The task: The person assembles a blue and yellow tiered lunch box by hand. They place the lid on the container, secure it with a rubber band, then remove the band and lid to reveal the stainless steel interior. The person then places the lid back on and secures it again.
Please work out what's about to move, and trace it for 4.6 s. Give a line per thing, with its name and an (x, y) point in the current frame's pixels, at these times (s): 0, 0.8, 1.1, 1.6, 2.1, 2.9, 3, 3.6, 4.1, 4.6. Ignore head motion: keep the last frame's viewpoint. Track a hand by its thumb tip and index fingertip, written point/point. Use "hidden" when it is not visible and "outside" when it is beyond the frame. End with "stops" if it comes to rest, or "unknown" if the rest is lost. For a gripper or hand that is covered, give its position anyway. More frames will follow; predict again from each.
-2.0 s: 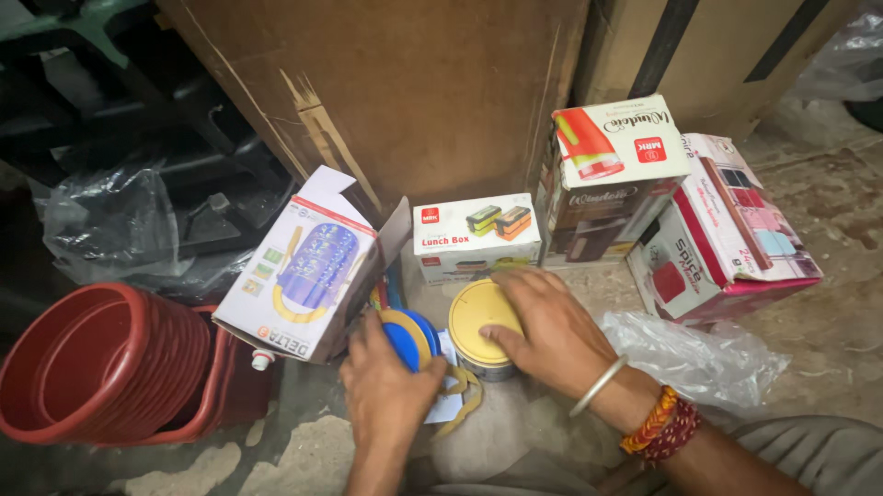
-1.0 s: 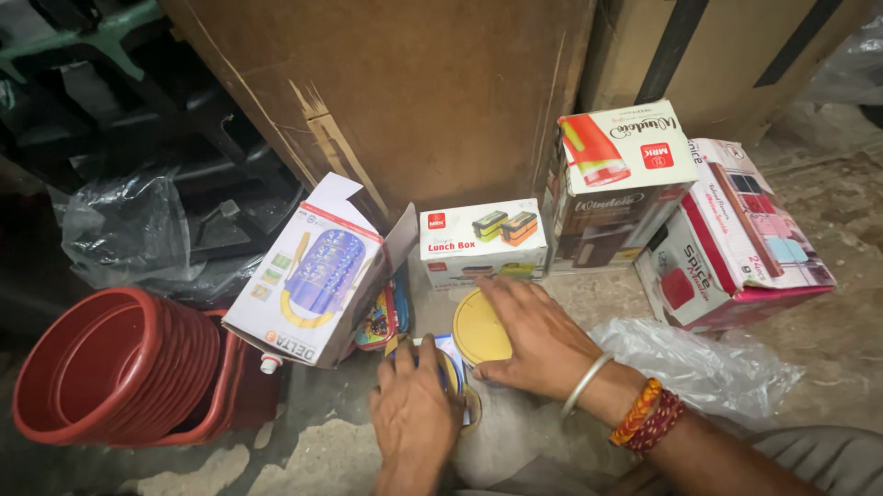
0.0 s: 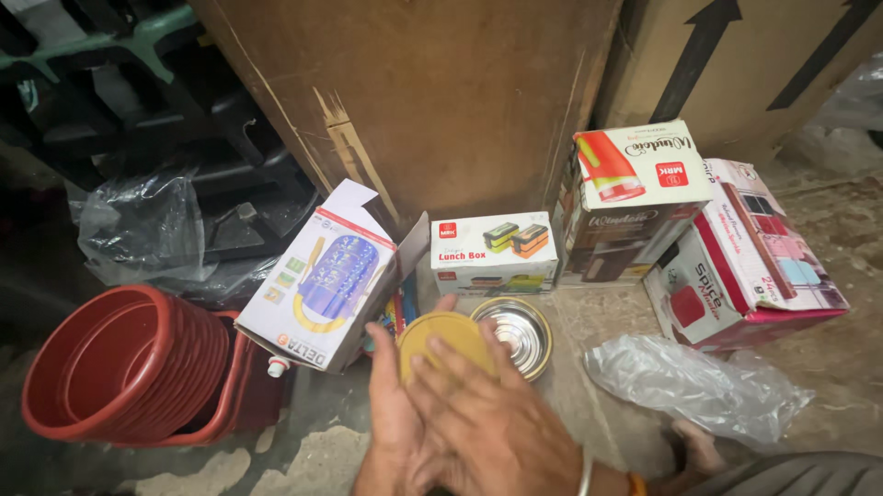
round yellow inner lid: (444, 353) (467, 340) (450, 321) (447, 318) (488, 314) (503, 323) hidden hidden hidden (475, 343)
left hand: (367, 324)/(457, 293) (403, 298)/(489, 283) (372, 302)/(454, 272) (371, 295)/(452, 270) (426, 295)/(476, 282) (423, 314)/(465, 270) (442, 305)/(510, 274) (407, 317)/(457, 274) (399, 338)/(449, 289) (411, 325)/(457, 284)
right hand: (421, 476)/(414, 377) (452, 412)/(468, 320) (445, 448)/(437, 352) (443, 433)/(441, 359) (527, 311)/(507, 303) (411, 395)/(438, 292) (429, 329)/(458, 256) (401, 319)/(439, 259) (408, 354)/(443, 279) (414, 401)/(440, 320)

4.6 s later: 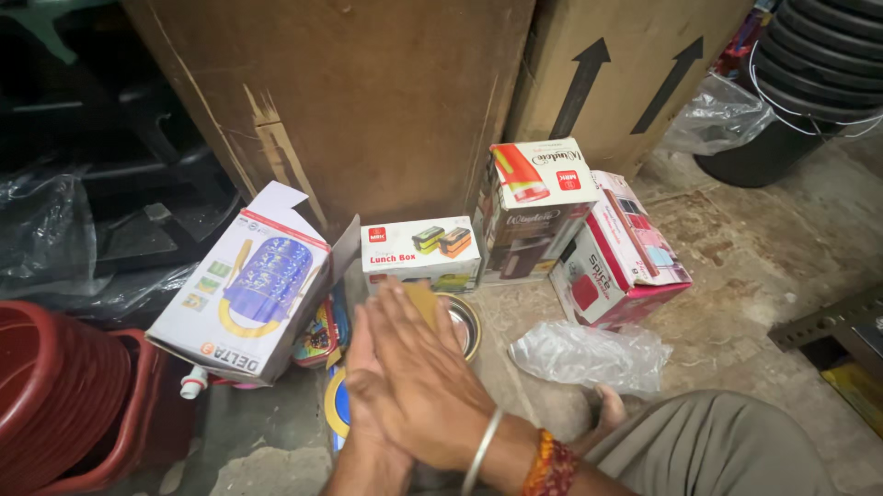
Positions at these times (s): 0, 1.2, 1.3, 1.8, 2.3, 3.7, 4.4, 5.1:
round yellow inner lid: (414, 324) (450, 342) (460, 346) (457, 351) (455, 348) (447, 328) (434, 346) (421, 339)
left hand: (353, 312)/(394, 274) (438, 329)/(432, 295) (444, 329)/(446, 312) (429, 317)/(428, 319) (428, 318)/(431, 319) (443, 340)/(442, 315) (424, 328)/(436, 321) (415, 313)/(408, 301)
right hand: (362, 379)/(381, 306) (473, 307)/(459, 307) (471, 300)/(463, 312) (465, 305)/(459, 319) (471, 323)/(446, 312) (476, 300)/(467, 301) (478, 319)/(469, 303) (466, 330)/(451, 294)

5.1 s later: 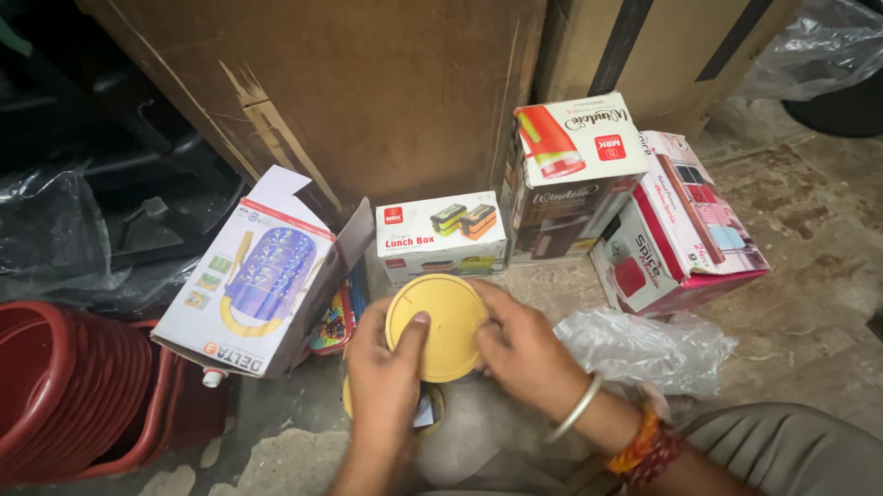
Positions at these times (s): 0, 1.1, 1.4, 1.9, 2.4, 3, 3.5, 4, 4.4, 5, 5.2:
round yellow inner lid: (437, 328) (410, 229) stops
blue steel-lined container with yellow rim: hidden (465, 328) (468, 325) (459, 325) (447, 317) (473, 328) (474, 338) (477, 335) (465, 329) (462, 298) (458, 301)
lunch box lower tiers with yellow cover: hidden hidden hidden (448, 374) (436, 374) hidden hidden hidden hidden (450, 353) (471, 324)
left hand: (419, 312)/(413, 296) (402, 271)/(388, 250) (395, 319)/(382, 298) (474, 377)/(404, 291) (479, 373)/(413, 291) (477, 386)/(436, 292) (485, 394)/(439, 291) (478, 394)/(443, 298) (464, 377)/(423, 293) (474, 377)/(421, 297) (435, 352)/(404, 290)
right hand: (481, 328)/(464, 285) (501, 298)/(494, 277) (477, 377)/(474, 352) (469, 380)/(475, 369) (459, 352)/(455, 343) (461, 358)/(481, 264) (496, 393)/(447, 306) (463, 367)/(501, 285) (455, 380)/(477, 264) (466, 351)/(478, 240) (462, 354)/(468, 243)

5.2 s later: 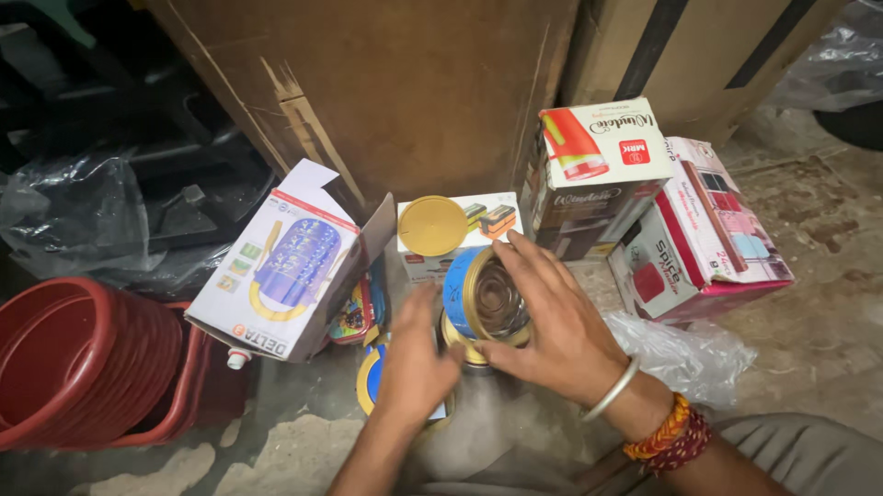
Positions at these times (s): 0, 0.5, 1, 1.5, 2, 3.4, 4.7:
blue steel-lined container with yellow rim: (487, 295) (464, 304) (449, 309) (444, 309) (447, 310) (455, 309) (451, 315)
left hand: (458, 345)/(431, 283) (405, 279)/(465, 279) (391, 292)/(440, 279) (384, 294)/(433, 282) (389, 293)/(442, 285) (433, 298)/(466, 285) (400, 294)/(452, 286)
right hand: (487, 346)/(499, 240) (450, 373)/(451, 320) (444, 371)/(457, 301) (460, 372)/(448, 333) (466, 367)/(445, 331) (457, 356)/(451, 345) (471, 378)/(466, 332)

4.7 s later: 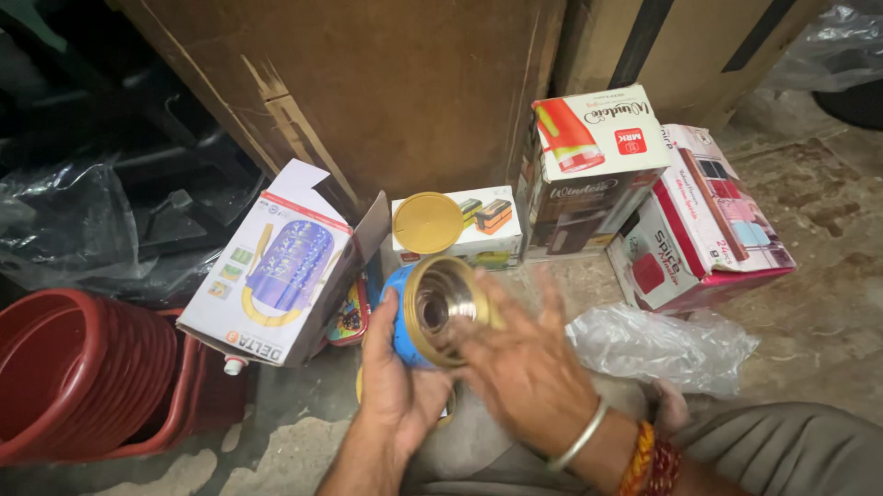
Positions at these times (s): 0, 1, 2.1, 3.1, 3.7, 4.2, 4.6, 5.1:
blue steel-lined container with yellow rim: (440, 313) (453, 319) (444, 315) (443, 318) (445, 304) (446, 303) (448, 313) (462, 320)
left hand: (387, 293)/(441, 283) (409, 306)/(453, 289) (397, 292)/(439, 279) (393, 290)/(440, 284) (396, 294)/(438, 282) (390, 291)/(439, 279) (405, 286)/(445, 278) (413, 291)/(472, 299)
right hand: (463, 376)/(456, 329) (487, 317)/(507, 333) (511, 377)/(474, 302) (445, 388)/(457, 372) (457, 373)/(450, 354) (455, 372)/(450, 357) (498, 353)/(475, 309) (448, 396)/(453, 313)

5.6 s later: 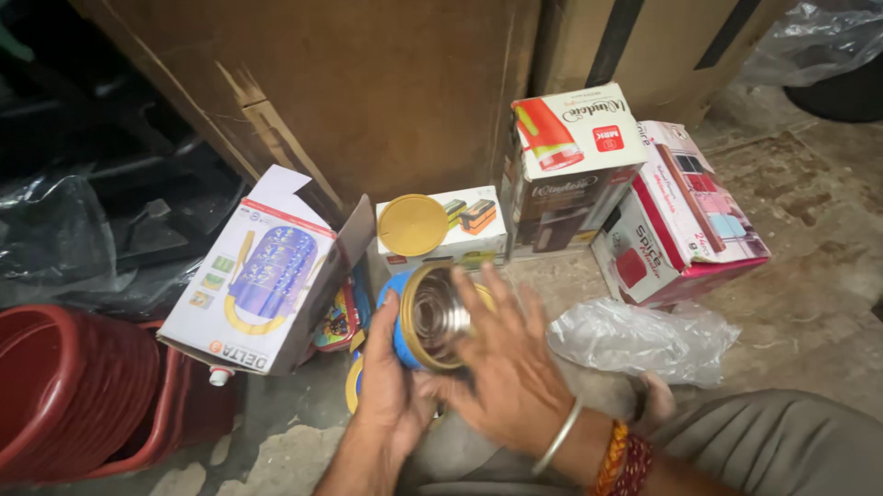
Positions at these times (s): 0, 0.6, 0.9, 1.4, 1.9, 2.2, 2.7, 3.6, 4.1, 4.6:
blue steel-lined container with yellow rim: (429, 316) (443, 326) (447, 322) (456, 345) (447, 356) (457, 339) (457, 347) (438, 312) (470, 315) (461, 300)
left hand: (390, 295)/(437, 290) (427, 308)/(455, 304) (429, 325)/(454, 305) (429, 315)/(452, 290) (404, 304)/(442, 290) (432, 310)/(456, 285) (426, 303)/(463, 315) (397, 297)/(412, 259) (405, 294)/(453, 293) (392, 289)/(449, 287)
right hand: (425, 387)/(444, 334) (471, 301)/(469, 267) (474, 314)/(480, 340) (491, 312)/(500, 303) (486, 327)/(497, 316) (492, 308)/(502, 297) (488, 313)/(494, 296) (443, 371)/(458, 329) (517, 267)/(482, 276) (496, 293)/(500, 251)

